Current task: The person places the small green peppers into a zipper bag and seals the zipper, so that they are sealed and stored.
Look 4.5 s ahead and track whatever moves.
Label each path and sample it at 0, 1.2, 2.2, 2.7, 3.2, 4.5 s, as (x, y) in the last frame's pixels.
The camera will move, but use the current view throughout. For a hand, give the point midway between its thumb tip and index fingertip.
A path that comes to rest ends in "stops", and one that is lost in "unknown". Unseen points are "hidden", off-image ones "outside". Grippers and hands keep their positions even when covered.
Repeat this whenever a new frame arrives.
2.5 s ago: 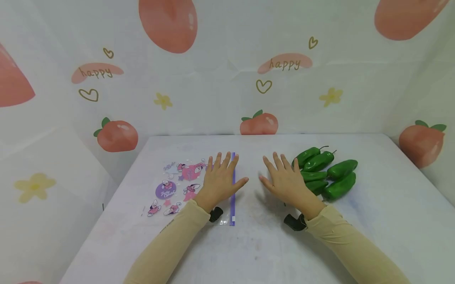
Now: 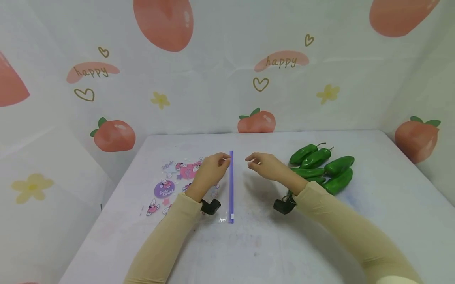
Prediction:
left hand: (228, 159) (227, 167) (230, 172) stops
right hand: (246, 163) (233, 175) stops

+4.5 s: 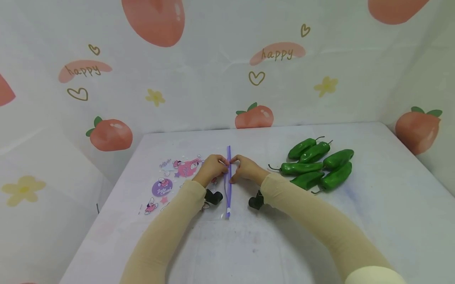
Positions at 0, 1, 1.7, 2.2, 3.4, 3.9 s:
left hand: (225, 170) (215, 157) (214, 161) (211, 156) (208, 149) (212, 156)

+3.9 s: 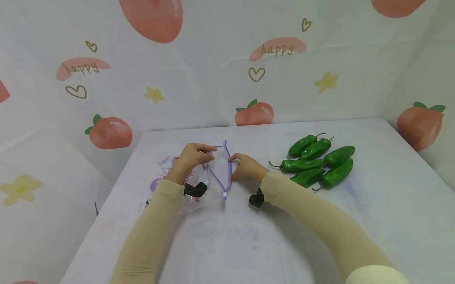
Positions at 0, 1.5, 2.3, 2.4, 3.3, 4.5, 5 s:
right hand: (227, 171) (229, 164) (256, 137) (259, 136) (296, 135) (330, 163) (333, 169)

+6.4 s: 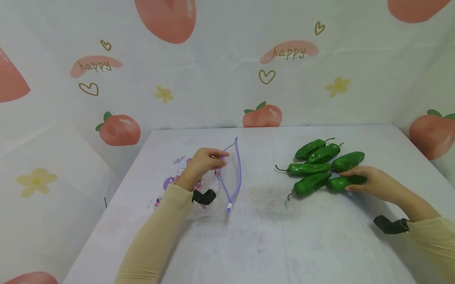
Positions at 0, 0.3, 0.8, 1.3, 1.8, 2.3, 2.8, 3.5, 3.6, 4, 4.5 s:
green pepper: (346, 183) (348, 185) (350, 185) (351, 185) (352, 186) (352, 187) (355, 185) (353, 177) (352, 177) (342, 172) (332, 171)
right hand: (342, 185) (342, 186) (346, 187) (349, 188) (350, 188) (351, 189) (355, 188) (352, 182) (351, 181) (344, 175) (334, 172)

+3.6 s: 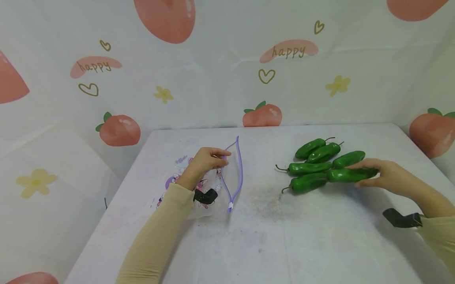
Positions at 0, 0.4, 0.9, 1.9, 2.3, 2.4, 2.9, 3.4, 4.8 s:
green pepper: (351, 175) (343, 170) (333, 169) (319, 161) (310, 160) (308, 160) (299, 161) (292, 162) (273, 172)
right hand: (351, 180) (344, 174) (335, 172) (319, 163) (311, 162) (309, 162) (301, 162) (293, 164) (274, 174)

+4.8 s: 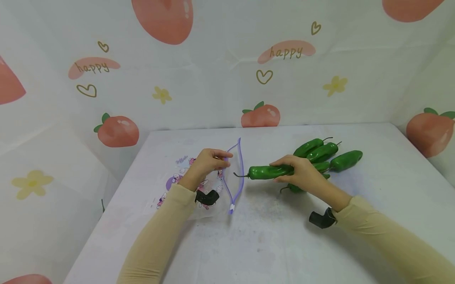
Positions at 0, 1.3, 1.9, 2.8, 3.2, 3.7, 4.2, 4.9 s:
green pepper: (271, 172) (259, 181) (253, 183) (245, 185) (241, 185) (237, 185) (232, 186) (224, 187)
right hand: (272, 174) (260, 182) (257, 185) (250, 185) (250, 185) (249, 185) (246, 185) (237, 188)

